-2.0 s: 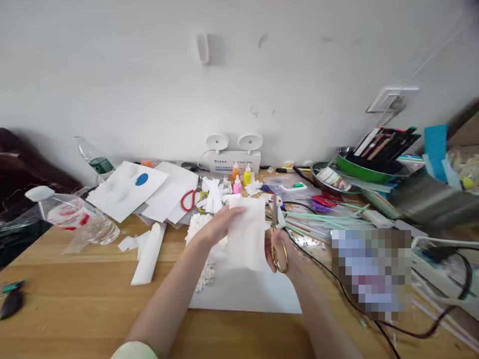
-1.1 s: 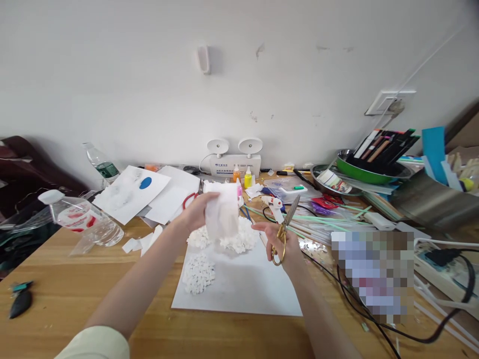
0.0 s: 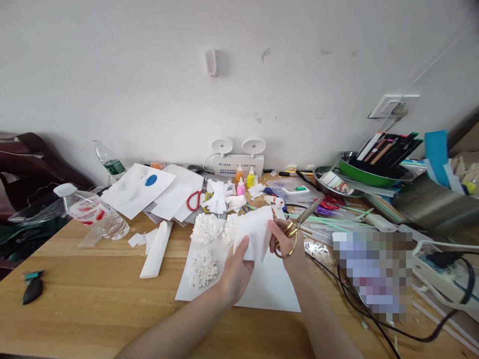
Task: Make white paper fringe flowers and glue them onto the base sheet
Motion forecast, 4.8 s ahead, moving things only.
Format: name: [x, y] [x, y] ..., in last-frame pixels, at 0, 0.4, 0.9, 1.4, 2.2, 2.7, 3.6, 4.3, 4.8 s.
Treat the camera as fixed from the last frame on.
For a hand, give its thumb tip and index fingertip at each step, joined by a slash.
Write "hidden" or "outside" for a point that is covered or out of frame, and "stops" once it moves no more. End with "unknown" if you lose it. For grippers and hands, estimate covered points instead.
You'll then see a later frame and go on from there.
gold-handled scissors: [293, 227] [265, 236] [253, 244] [257, 241] [258, 240] stops
white tissue paper sheet: [254, 233] [230, 198] [236, 198] [242, 202] stops
left hand: [248, 234]/[253, 225] [222, 197]/[230, 185] [228, 198]/[234, 188] [238, 200]/[247, 194] [236, 200]/[241, 190] [238, 202]/[243, 191] [239, 201]/[248, 191] [238, 201]/[253, 193] [238, 201]/[251, 193]
right hand: [269, 220]/[265, 225] [245, 237]/[242, 240] [237, 251]/[239, 256] [245, 252]/[248, 257] [250, 254]/[248, 253] [250, 250]/[249, 251] [244, 249]/[250, 254] [246, 239]/[252, 259] unknown

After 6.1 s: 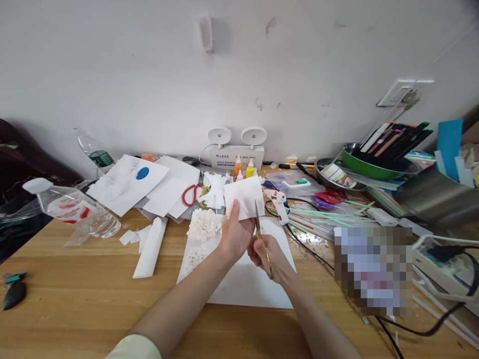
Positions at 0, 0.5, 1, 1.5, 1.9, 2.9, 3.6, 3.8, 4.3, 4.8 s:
white tissue paper sheet: [244, 198] [243, 197] [240, 197] [236, 203] [248, 208] [247, 208] [242, 206] [241, 205] [248, 210] [249, 208]
left hand: [238, 196]/[249, 186] [237, 196]/[247, 186] [211, 194]/[235, 182] [231, 189]/[235, 186] [245, 195]/[247, 198] [242, 192]/[247, 197] [235, 192]/[242, 190] [233, 189]/[242, 190] [246, 196]/[251, 200] [247, 197]/[252, 198]
right hand: [257, 240]/[252, 257] [248, 236]/[252, 257] [253, 237]/[253, 259] [258, 247]/[253, 266] [264, 242]/[251, 255] [257, 236]/[254, 255] [250, 238]/[252, 259] [253, 240]/[252, 261] [260, 237]/[252, 255] [260, 234]/[253, 253]

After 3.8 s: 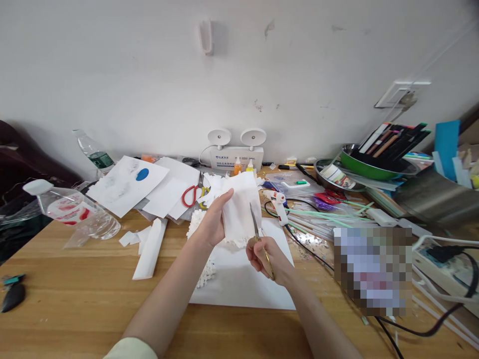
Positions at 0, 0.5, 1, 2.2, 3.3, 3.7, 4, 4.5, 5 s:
gold-handled scissors: [257, 237] [265, 236] [265, 234] [265, 232] [265, 233] [263, 234] [266, 233] [267, 232] [263, 232]
white tissue paper sheet: [241, 206] [248, 211] [249, 209] [250, 213] [250, 213] [248, 216] [252, 223] stops
left hand: [233, 191]/[241, 191] [246, 197]/[250, 201] [247, 198]/[252, 199] [247, 198]/[254, 200] [244, 196]/[253, 197] [244, 196]/[250, 200] [251, 201]/[258, 202] [251, 201]/[255, 204] [246, 197]/[249, 203]
right hand: [253, 241]/[252, 262] [260, 238]/[252, 256] [260, 235]/[253, 254] [262, 233]/[260, 257] [257, 233]/[261, 252] [259, 234]/[262, 253] [260, 234]/[262, 251] [257, 233]/[259, 250] [251, 231]/[259, 249]

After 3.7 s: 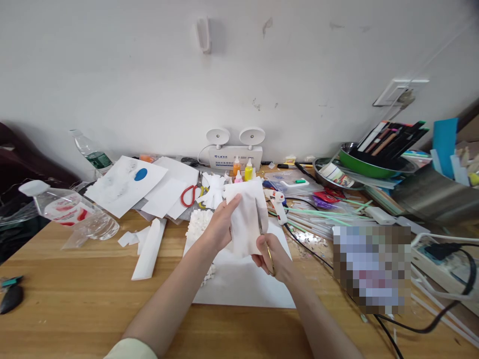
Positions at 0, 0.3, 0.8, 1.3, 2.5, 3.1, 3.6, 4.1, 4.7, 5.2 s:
gold-handled scissors: [262, 233] [265, 232] [266, 231] [261, 232] [267, 231] [267, 231] hidden hidden [274, 230] [334, 243]
white tissue paper sheet: [247, 215] [250, 223] [251, 222] [247, 222] [252, 226] [252, 228] [252, 228] [252, 229] [248, 229] [304, 223]
narrow white paper strip: hidden hidden hidden hidden hidden hidden hidden hidden [265, 226] [278, 243]
left hand: [242, 195]/[248, 199] [249, 200]/[256, 202] [249, 200]/[253, 203] [244, 196]/[248, 202] [252, 203]/[257, 208] [253, 204]/[260, 206] [252, 202]/[256, 207] [252, 202]/[258, 206] [244, 198]/[254, 191] [249, 216]/[265, 218]

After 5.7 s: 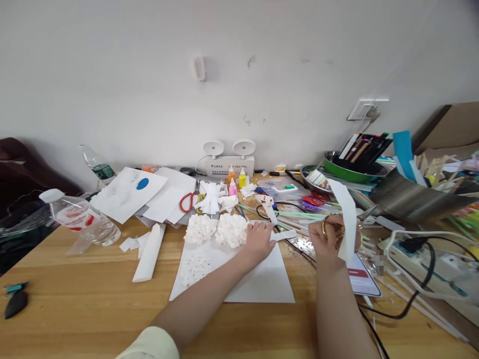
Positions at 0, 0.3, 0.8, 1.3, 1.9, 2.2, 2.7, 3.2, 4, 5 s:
gold-handled scissors: [338, 229] [338, 230] [333, 231] [288, 223] [254, 233] [242, 241] [239, 243] [240, 244] [238, 249] [240, 245]
white tissue paper sheet: [347, 217] [342, 219] [332, 217] [261, 228] [221, 202] [211, 198] [210, 195] [206, 195] [211, 198] [222, 203]
narrow white paper strip: [283, 235] [278, 233] [215, 184] hidden hidden hidden hidden hidden hidden hidden
left hand: [275, 240]/[275, 228] [274, 239]/[282, 229] [212, 193]/[211, 185] [243, 223]/[260, 222] [215, 188]/[226, 181] [203, 184]/[218, 178] [205, 183]/[218, 176] [197, 181]/[211, 174] [204, 185]/[218, 175] [214, 188]/[226, 178]
right hand: [350, 219]/[347, 231] [349, 217]/[343, 227] [338, 216]/[333, 229] [269, 220]/[271, 235] [238, 239]/[237, 246] [227, 249]/[232, 257] [226, 250]/[230, 258] [225, 252]/[229, 259] [223, 255]/[228, 261] [227, 249]/[230, 262]

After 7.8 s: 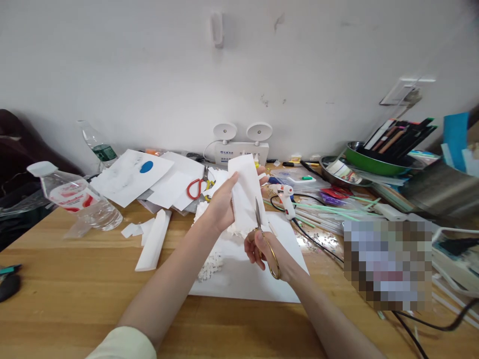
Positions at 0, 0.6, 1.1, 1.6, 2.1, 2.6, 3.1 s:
left hand: [241, 173]/[260, 167] [248, 175]/[265, 170] stops

